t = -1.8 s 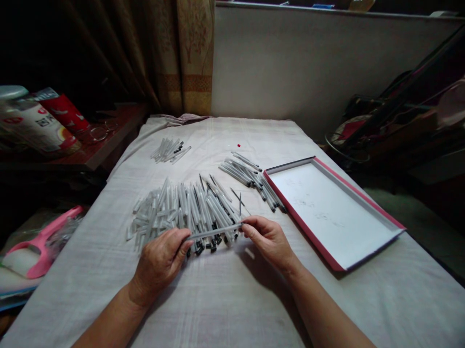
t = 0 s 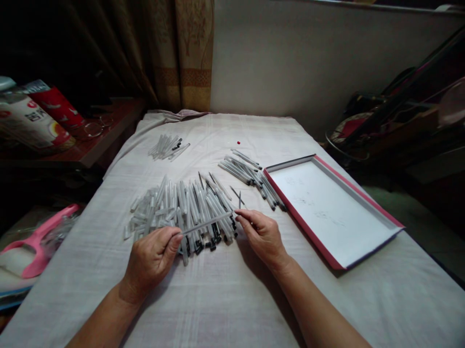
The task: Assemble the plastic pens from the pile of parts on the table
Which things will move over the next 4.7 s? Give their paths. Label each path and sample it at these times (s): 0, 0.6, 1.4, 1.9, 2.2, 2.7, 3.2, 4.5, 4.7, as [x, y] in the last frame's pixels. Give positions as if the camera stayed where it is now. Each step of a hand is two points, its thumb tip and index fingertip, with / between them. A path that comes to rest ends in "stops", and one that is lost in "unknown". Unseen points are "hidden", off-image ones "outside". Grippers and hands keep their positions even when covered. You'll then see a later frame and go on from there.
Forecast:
translucent plastic pen: [206, 224] [204, 221] [213, 231] [210, 243] [243, 202] [246, 215] hidden hidden hidden
left hand: [179, 238]/[182, 236] [173, 235]/[174, 230] [187, 243]/[189, 236] [185, 247]/[182, 257] [164, 223]/[167, 223] [176, 229]/[181, 212] [170, 230]/[177, 215] [180, 236]/[179, 216] [182, 238]/[182, 226]
right hand: [239, 217]/[233, 214] [259, 207]/[256, 208] [241, 218]/[235, 237] [236, 232]/[238, 246] [258, 209]/[252, 206] [245, 210]/[243, 205] [227, 208]/[225, 201] [243, 210]/[242, 214] [233, 219]/[235, 227]

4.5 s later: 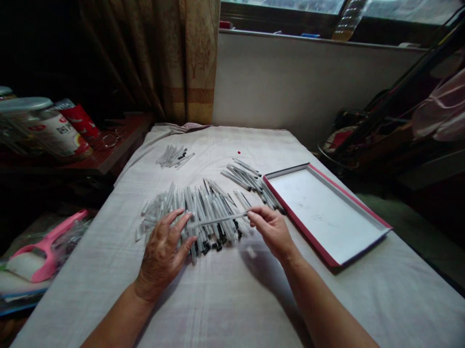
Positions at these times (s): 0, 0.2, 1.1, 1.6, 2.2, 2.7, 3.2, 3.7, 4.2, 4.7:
translucent plastic pen: [218, 220] [214, 227] [213, 229] [214, 231] [212, 228] [213, 231] [219, 234] [195, 215] [220, 235] [256, 203]
left hand: [191, 235]/[192, 215] [194, 237]/[194, 225] [191, 237]/[190, 233] [193, 238]/[192, 234] [191, 237]/[189, 244] [194, 240]/[193, 241] [195, 242]/[195, 239] [179, 229]/[176, 228] [198, 242]/[199, 238] [176, 231]/[175, 242]
right hand: [248, 210]/[246, 215] [239, 219]/[240, 227] [241, 224]/[236, 226] [240, 226]/[238, 231] [255, 218]/[251, 217] [253, 217]/[248, 223] [246, 222]/[248, 234] [260, 212]/[256, 216] [247, 216]/[246, 237] [262, 208]/[260, 219]

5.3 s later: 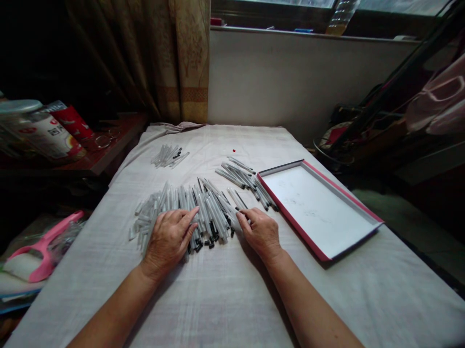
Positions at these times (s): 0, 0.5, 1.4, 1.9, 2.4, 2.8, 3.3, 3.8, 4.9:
translucent plastic pen: hidden hidden [210, 230] [210, 229] [211, 231] [210, 232] [209, 232] [210, 231] [184, 209]
left hand: [194, 224]/[197, 208] [179, 230]/[186, 219] [191, 239]/[192, 235] [189, 239]/[190, 236] [191, 241]/[192, 237] [189, 241]/[190, 237] [190, 241]/[191, 237] [186, 240]/[188, 243] [168, 225]/[166, 222]
right hand: [240, 214]/[239, 214] [244, 187]/[245, 186] [233, 217]/[238, 236] [236, 221]/[233, 229] [234, 224]/[234, 234] [234, 223]/[233, 232] [233, 227]/[232, 227] [239, 225]/[236, 221] [264, 198]/[263, 202]

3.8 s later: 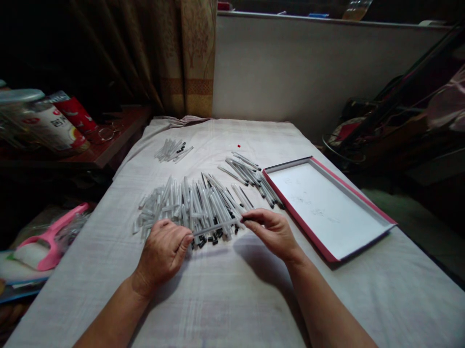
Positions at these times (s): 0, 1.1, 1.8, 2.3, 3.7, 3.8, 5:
translucent plastic pen: [214, 227] [188, 203] [218, 229] [257, 193] hidden hidden hidden
translucent plastic pen: hidden hidden hidden hidden [233, 181] [233, 182] [214, 224]
left hand: [190, 235]/[192, 238] [172, 220]/[170, 216] [197, 239]/[202, 230] [166, 222]/[174, 233] [180, 219]/[185, 208] [185, 221]/[190, 210] [199, 233]/[196, 229]
right hand: [245, 222]/[241, 218] [272, 195]/[270, 199] [236, 216]/[236, 233] [267, 198]/[261, 205] [249, 183]/[249, 183] [248, 188]/[248, 187] [238, 222]/[231, 220]

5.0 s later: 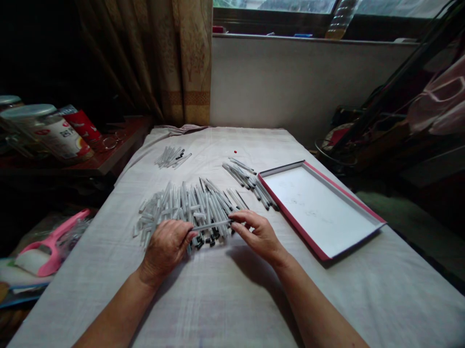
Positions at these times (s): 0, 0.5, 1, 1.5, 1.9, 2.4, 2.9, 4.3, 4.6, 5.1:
translucent plastic pen: [210, 225] [211, 226] [212, 227] [211, 228] [210, 222] [210, 225] [182, 202] hidden hidden hidden
thin black ink refill: hidden hidden hidden hidden hidden hidden [235, 193] [212, 208] stops
left hand: [196, 233]/[193, 230] [197, 234]/[195, 231] [198, 235]/[195, 232] [198, 235]/[195, 232] [193, 231]/[189, 233] [197, 234]/[194, 232] [171, 216]/[167, 214] [190, 219]/[194, 204] [192, 221]/[194, 203] [184, 222]/[188, 208]
right hand: [233, 223]/[227, 221] [232, 219]/[232, 231] [232, 224]/[229, 221] [232, 222]/[229, 229] [242, 213]/[237, 209] [230, 219]/[227, 224] [256, 202]/[256, 201] [238, 209]/[234, 209] [241, 205]/[238, 208] [246, 180]/[248, 180]

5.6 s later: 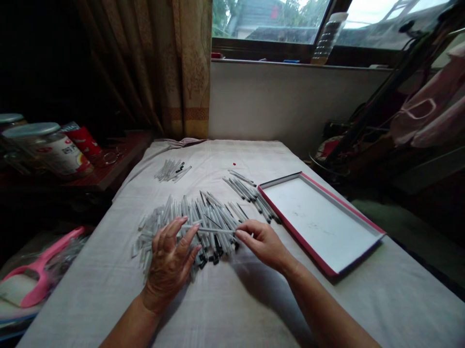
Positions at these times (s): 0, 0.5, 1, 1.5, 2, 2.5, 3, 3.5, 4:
translucent plastic pen: [211, 230] [219, 245] [219, 244] [219, 245] [219, 244] [217, 246] [205, 236] [209, 238] [181, 216]
left hand: [194, 244]/[198, 227] [203, 251]/[204, 247] [204, 253]/[203, 249] [206, 253]/[204, 251] [205, 254]/[203, 251] [202, 254]/[202, 257] [190, 245]/[192, 259] [195, 250]/[196, 253] [169, 232]/[171, 226]
right hand: [238, 230]/[236, 238] [239, 236]/[241, 248] [240, 235]/[238, 242] [239, 240]/[237, 241] [238, 242]/[234, 239] [240, 239]/[235, 236] [237, 227]/[233, 224] [230, 229]/[225, 228] [248, 215]/[248, 215]

